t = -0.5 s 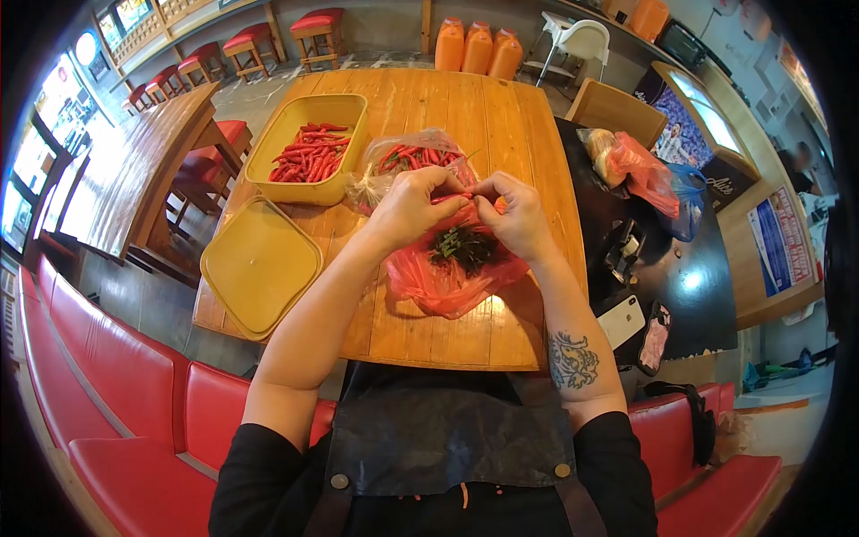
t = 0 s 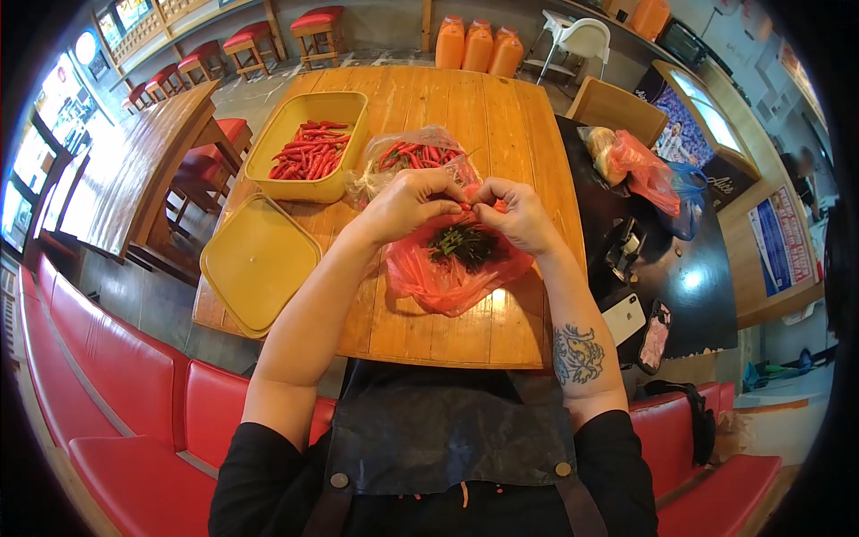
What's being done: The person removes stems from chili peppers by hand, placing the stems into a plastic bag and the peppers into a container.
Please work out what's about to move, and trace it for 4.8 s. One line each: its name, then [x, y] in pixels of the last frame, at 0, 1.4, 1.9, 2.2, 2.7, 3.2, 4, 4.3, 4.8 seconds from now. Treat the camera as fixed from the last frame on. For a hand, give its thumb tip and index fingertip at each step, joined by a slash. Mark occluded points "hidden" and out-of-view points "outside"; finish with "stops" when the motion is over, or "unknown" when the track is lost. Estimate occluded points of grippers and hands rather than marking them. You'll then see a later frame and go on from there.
left hand: [454, 211]/[457, 203] [411, 175]/[417, 166] [403, 183]/[398, 166] [412, 187]/[414, 162] [414, 191]/[414, 173] [416, 164]/[416, 152] [472, 194]/[465, 177] [471, 198]/[464, 183] [463, 191]/[454, 178]
right hand: [474, 206]/[470, 204] [460, 226]/[466, 218] [458, 229]/[464, 223] [456, 231]/[462, 224] [455, 232]/[461, 226] [456, 230]/[461, 221] [457, 212]/[465, 200] [465, 206]/[468, 199] [463, 202]/[468, 184]

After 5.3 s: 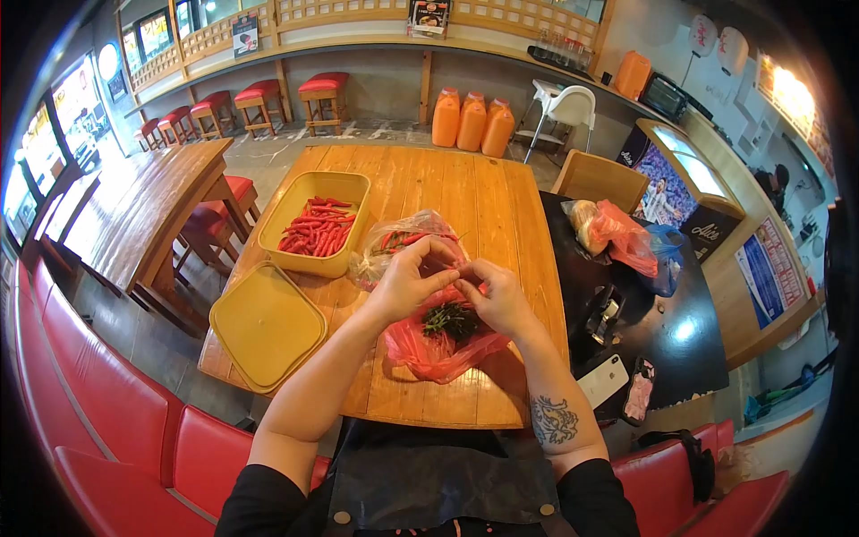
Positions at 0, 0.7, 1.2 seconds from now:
right hand: [457, 283]/[460, 275] [460, 276]/[465, 254] [463, 279]/[466, 269]

